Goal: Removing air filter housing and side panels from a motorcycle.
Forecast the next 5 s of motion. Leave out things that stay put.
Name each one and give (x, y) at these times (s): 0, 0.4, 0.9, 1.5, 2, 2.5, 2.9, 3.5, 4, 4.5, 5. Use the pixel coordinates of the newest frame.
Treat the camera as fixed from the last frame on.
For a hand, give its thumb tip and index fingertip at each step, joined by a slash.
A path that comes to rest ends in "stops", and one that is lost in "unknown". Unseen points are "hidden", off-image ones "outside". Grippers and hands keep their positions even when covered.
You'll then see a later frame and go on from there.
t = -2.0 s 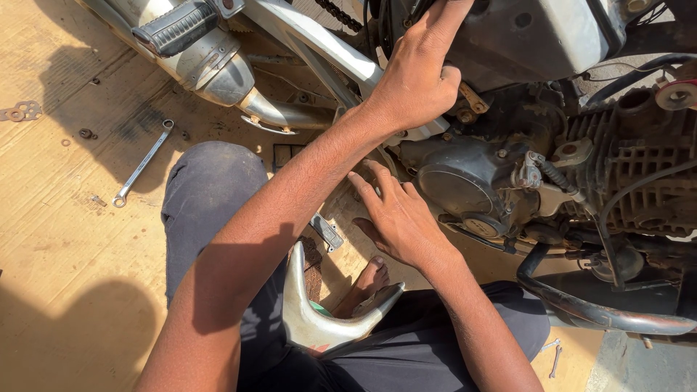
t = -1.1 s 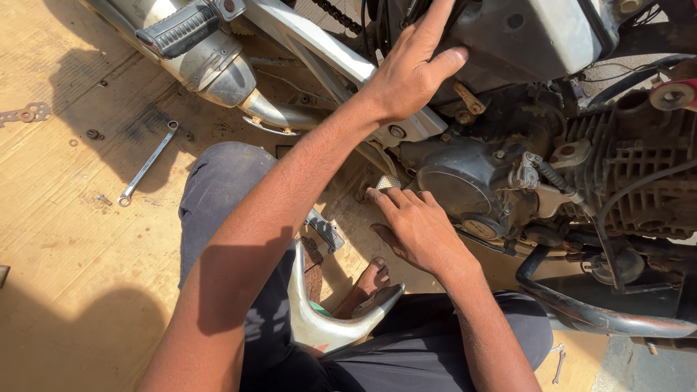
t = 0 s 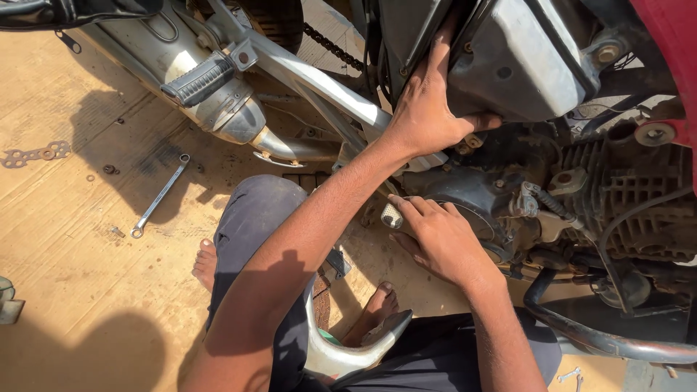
left hand: (496, 121)/(454, 22) (428, 87)/(444, 40) (422, 83)/(416, 79) (411, 73)/(426, 63) (404, 66)/(436, 17) (424, 64)/(460, 19) (429, 64)/(458, 7) (424, 122)/(461, 27) (441, 95)/(451, 15) (527, 110)/(463, 9) (531, 101)/(482, 20)
right hand: (398, 239)/(395, 196) (404, 235)/(401, 193) (399, 233)/(396, 190) (387, 241)/(385, 202) (395, 241)/(389, 199) (391, 244)/(386, 202) (386, 241)/(380, 201) (384, 251)/(364, 210) (447, 173)/(481, 146) (470, 167)/(528, 123) (524, 164)/(501, 148)

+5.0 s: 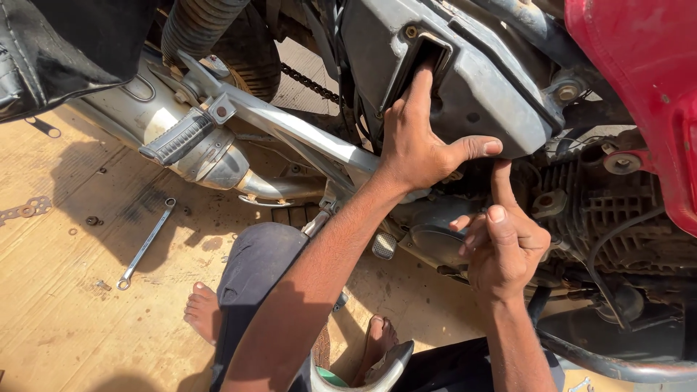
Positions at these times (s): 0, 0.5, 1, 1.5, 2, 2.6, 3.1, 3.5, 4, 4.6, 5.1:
left hand: (499, 148)/(445, 70) (489, 142)/(433, 59) (424, 90)/(421, 68) (414, 85)/(418, 70) (408, 97)/(411, 82) (400, 94)/(412, 82) (402, 98)/(432, 70) (395, 107)/(436, 63) (400, 131)/(417, 80) (431, 173)/(407, 112) (429, 170)/(412, 109)
right hand: (499, 209)/(476, 190) (483, 204)/(464, 225) (416, 226)/(440, 246) (417, 226)/(436, 240) (432, 221)/(444, 235) (425, 224)/(436, 237) (416, 227)/(428, 238) (403, 234)/(414, 243) (417, 225)/(426, 237) (468, 204)/(495, 179) (460, 203)/(498, 159)

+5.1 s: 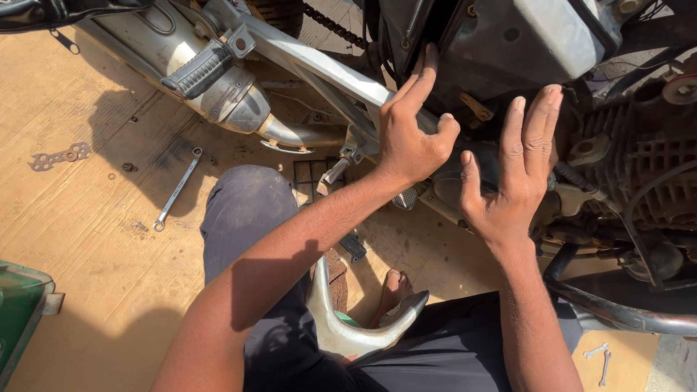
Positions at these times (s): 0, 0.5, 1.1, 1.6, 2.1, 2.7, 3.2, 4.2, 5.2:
left hand: (442, 117)/(428, 46) (438, 111)/(431, 49) (470, 101)/(442, 43) (410, 90)/(424, 58) (446, 74)/(442, 12) (456, 70)/outside (464, 63)/outside (496, 40)/(472, 35) unknown
right hand: (473, 152)/(519, 98) (473, 155)/(512, 106) (470, 149)/(523, 101) (466, 157)/(537, 109) (470, 152)/(587, 128) (468, 192)/(578, 128) (470, 186)/(586, 114) (522, 181)/(574, 111) (481, 193)/(562, 139)

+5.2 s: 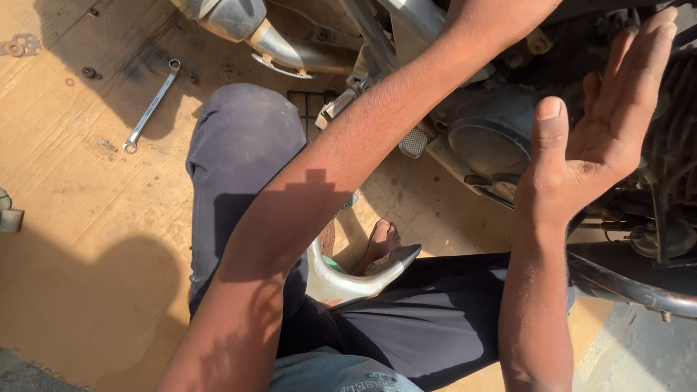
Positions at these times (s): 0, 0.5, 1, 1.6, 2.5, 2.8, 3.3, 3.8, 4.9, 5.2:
grey plastic air filter grid frame: (310, 111) (310, 111) (310, 111) (310, 111) (324, 131) (305, 148) (386, 240) (377, 236) (308, 45) hidden
right hand: (546, 132)/(670, 72) (396, 168)/(381, 138) (357, 191)/(354, 183) (342, 129)/(356, 136) (349, 146)/(360, 151) (339, 175)/(351, 186) (418, 209)/(417, 216) (403, 245)/(401, 246) (435, 200)/(428, 207) (464, 184)/(451, 188)

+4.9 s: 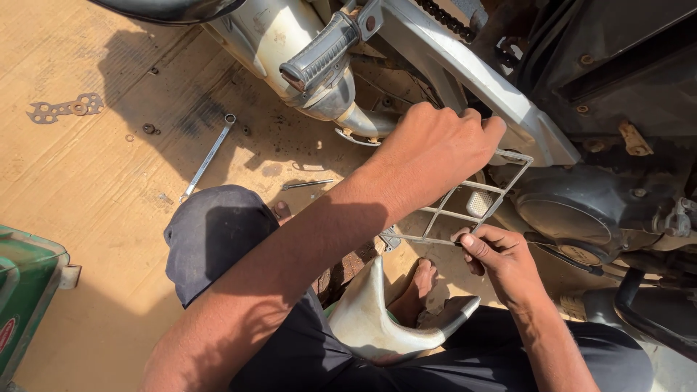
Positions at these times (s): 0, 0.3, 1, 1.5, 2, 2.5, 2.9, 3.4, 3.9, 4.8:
grey plastic air filter grid frame: (457, 196) (530, 181) (633, 208) outside outside outside outside outside outside outside
left hand: (464, 142)/(466, 133) (497, 122)/(496, 55) (477, 100)/(480, 112) (492, 106)/(487, 112) (499, 160)/(493, 141) (494, 172)/(486, 156) (502, 197)/(509, 159) (511, 175)/(527, 149) (527, 122)/(521, 109) (551, 107)/(525, 88)
right hand: (466, 238)/(458, 244) (496, 226)/(482, 228) (521, 233)/(509, 230) (560, 230)/(542, 225) (582, 242)/(565, 224) (580, 247)/(562, 215) (560, 267)/(560, 223) (537, 266)/(549, 234) (506, 273)/(506, 246) (499, 257)/(509, 221)

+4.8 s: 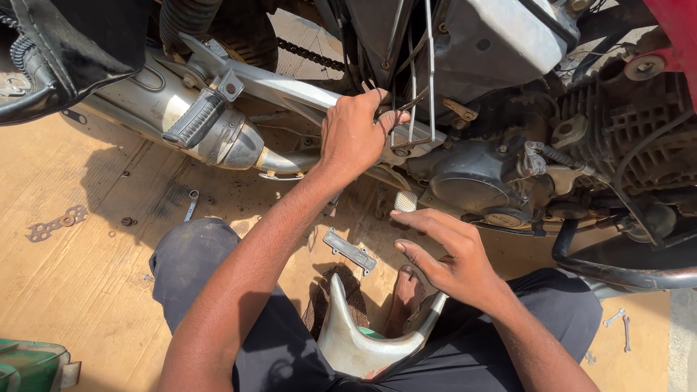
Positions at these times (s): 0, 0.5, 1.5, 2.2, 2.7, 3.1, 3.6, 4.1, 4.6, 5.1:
grey plastic air filter grid frame: (414, 74) (429, 92) (421, 73) (408, 55) (407, 47) (393, 46) (389, 52) (383, 51) (370, 45) (378, 38)
left hand: (408, 113)/(388, 104) (413, 142)/(380, 111) (407, 148)/(412, 137) (401, 116)/(402, 111) (406, 93)/(406, 93) (390, 64)/(395, 64) (396, 86)/(372, 94) (391, 87)/(361, 115) (373, 78)/(350, 111) (386, 84)/(355, 115)
right hand: (400, 248)/(396, 215) (402, 228)/(409, 178) (392, 244)/(393, 193) (379, 233)/(396, 162) (368, 204)/(391, 141) (372, 225)/(365, 172) (374, 239)/(364, 193) (378, 245)/(368, 199) (386, 247)/(369, 198) (381, 251)/(364, 200)

